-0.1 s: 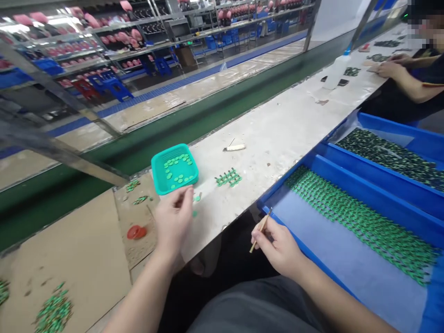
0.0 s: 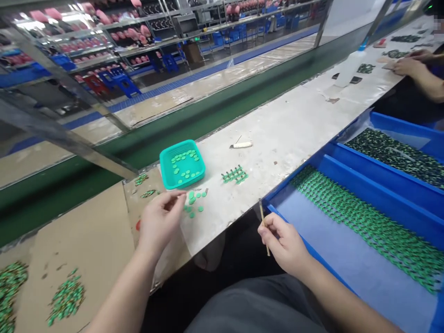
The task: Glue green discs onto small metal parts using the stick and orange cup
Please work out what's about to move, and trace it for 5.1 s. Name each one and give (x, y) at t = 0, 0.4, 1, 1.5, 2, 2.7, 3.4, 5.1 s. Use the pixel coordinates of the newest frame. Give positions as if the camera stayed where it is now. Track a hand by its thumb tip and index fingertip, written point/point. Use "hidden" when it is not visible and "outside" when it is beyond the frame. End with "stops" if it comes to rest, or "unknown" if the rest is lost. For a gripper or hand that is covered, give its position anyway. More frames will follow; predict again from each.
wooden stick with metal tip: (264, 228) (236, 231) (186, 236) (142, 215) (132, 216) (131, 216) (136, 271) hidden
green disc: hidden (203, 219) (165, 257) stops
left hand: (189, 196)/(191, 195) (198, 223)/(202, 223) (156, 264)/(159, 258) (151, 282)/(157, 268) (158, 286)/(162, 270) (157, 285)/(161, 269) (156, 287)/(162, 273) (156, 287)/(162, 269)
right hand: (258, 227)/(260, 236) (235, 240)/(233, 238) (172, 239)/(179, 241) (132, 223)/(136, 228) (123, 227)/(133, 234) (123, 227)/(132, 233) (136, 267)/(137, 271) unknown

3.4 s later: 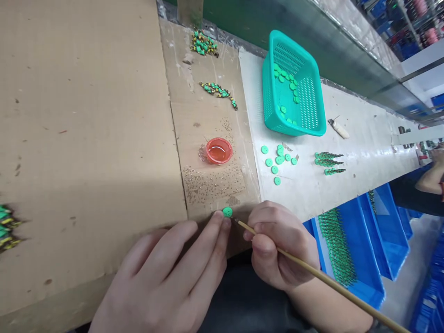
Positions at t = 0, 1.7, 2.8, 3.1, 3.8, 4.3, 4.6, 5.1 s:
wooden stick with metal tip: (305, 267) hidden (305, 274) (302, 268) (306, 253) (301, 264) (259, 277) (343, 252)
left hand: (217, 258)/(226, 238) (212, 255)/(227, 232) (216, 254)/(227, 233) (216, 254)/(226, 235) (214, 253)/(226, 235) (215, 254)/(225, 237) (215, 255)/(226, 238) (217, 244)/(228, 229)

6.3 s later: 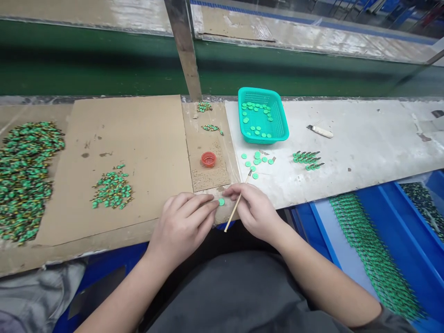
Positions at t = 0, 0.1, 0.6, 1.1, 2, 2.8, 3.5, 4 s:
wooden stick with metal tip: (237, 202) (241, 199) (239, 198) (233, 194) (242, 213) (246, 211) (249, 214) (231, 238)
small green and gold part: hidden hidden hidden hidden hidden hidden (52, 156) (194, 224)
left hand: (211, 209)/(217, 204) (211, 209)/(217, 205) (211, 210)/(217, 205) (211, 210)/(217, 206) (210, 217)/(218, 210) (69, 146)/(51, 143) (52, 150)/(61, 149) (195, 229)/(195, 222)
right hand: (238, 198)/(226, 198) (236, 198)/(228, 198) (229, 198)/(229, 198) (224, 202)/(228, 196) (230, 200)/(228, 202) (240, 205)/(235, 209) (238, 205)/(233, 209) (190, 230)/(202, 236)

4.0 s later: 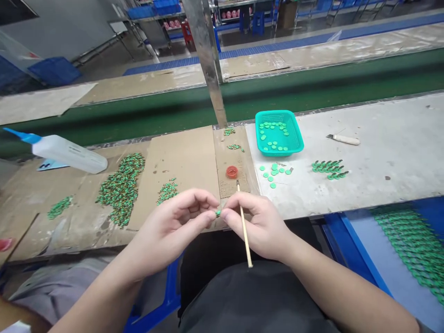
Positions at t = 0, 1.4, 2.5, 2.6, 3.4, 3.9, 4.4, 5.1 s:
wooden stick with metal tip: (243, 225) (270, 187) (270, 191) (270, 191) (260, 190) (258, 193) (250, 187) (240, 190)
small green and gold part: (219, 212) (241, 205) (243, 204) stops
left hand: (219, 213)/(219, 210) (237, 206)/(240, 205) (239, 208)/(244, 205) (240, 208)/(244, 205) (241, 209)/(245, 207) (239, 208)/(243, 207) stops
right hand: (215, 214)/(224, 222) (266, 193)/(266, 195) (266, 196)/(263, 198) (266, 197)/(263, 199) (254, 201)/(256, 206) (251, 199)/(257, 207) (243, 197)/(249, 204) (239, 198)/(239, 203)

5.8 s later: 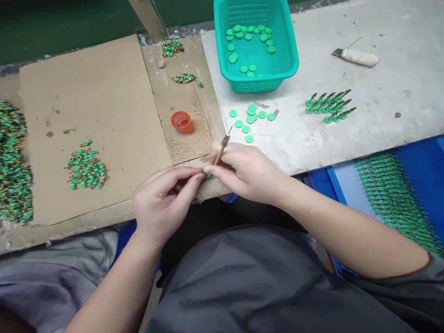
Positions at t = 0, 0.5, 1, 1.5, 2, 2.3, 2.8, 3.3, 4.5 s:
wooden stick with metal tip: (219, 155) (211, 159) (214, 156) (257, 157) (249, 160) (255, 161) (354, 191) (396, 195) (297, 217)
green disc: (207, 174) (200, 183) (189, 196) (174, 214) (148, 246) (194, 184) (321, 113) (316, 121) (316, 121)
small green and gold part: (206, 174) (196, 181) (182, 190) (161, 204) (130, 232) (184, 178) (328, 104) (322, 116) (322, 116)
left hand: (200, 175)/(203, 174) (200, 177)/(203, 177) (199, 176)/(203, 176) (155, 199)/(152, 200) (102, 233)/(119, 221) (188, 176)/(180, 176) (333, 104)/(323, 109) (273, 85)/(260, 93) (198, 172)/(198, 169)
right hand: (205, 166)/(210, 176) (200, 170)/(200, 176) (202, 169)/(207, 174) (227, 168)/(238, 173) (226, 169)/(235, 174) (235, 172)/(241, 177) (337, 190)/(335, 196) (377, 190)/(348, 203) (284, 203)/(242, 166)

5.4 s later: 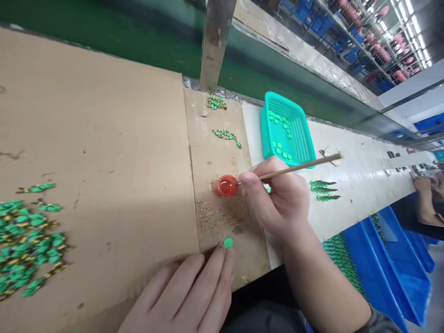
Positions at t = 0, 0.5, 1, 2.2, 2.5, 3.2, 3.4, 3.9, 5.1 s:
wooden stick with metal tip: (288, 170) (284, 178) (283, 176) (285, 289) (285, 287) (293, 285) (319, 238) (278, 169) (312, 284)
left hand: (219, 285)/(230, 264) (219, 283)/(231, 265) (224, 283)/(228, 261) (229, 302)/(227, 278) (228, 299)/(229, 276) (227, 299)/(231, 273) (224, 289)/(231, 266) (224, 285)/(232, 262) (222, 290)/(231, 267)
right hand: (243, 173)/(250, 194) (239, 178)/(245, 196) (235, 178)/(246, 198) (250, 259)/(240, 272) (250, 259)/(239, 271) (261, 257)/(250, 266) (280, 219)/(273, 232) (239, 172)/(247, 197) (268, 253)/(257, 264)

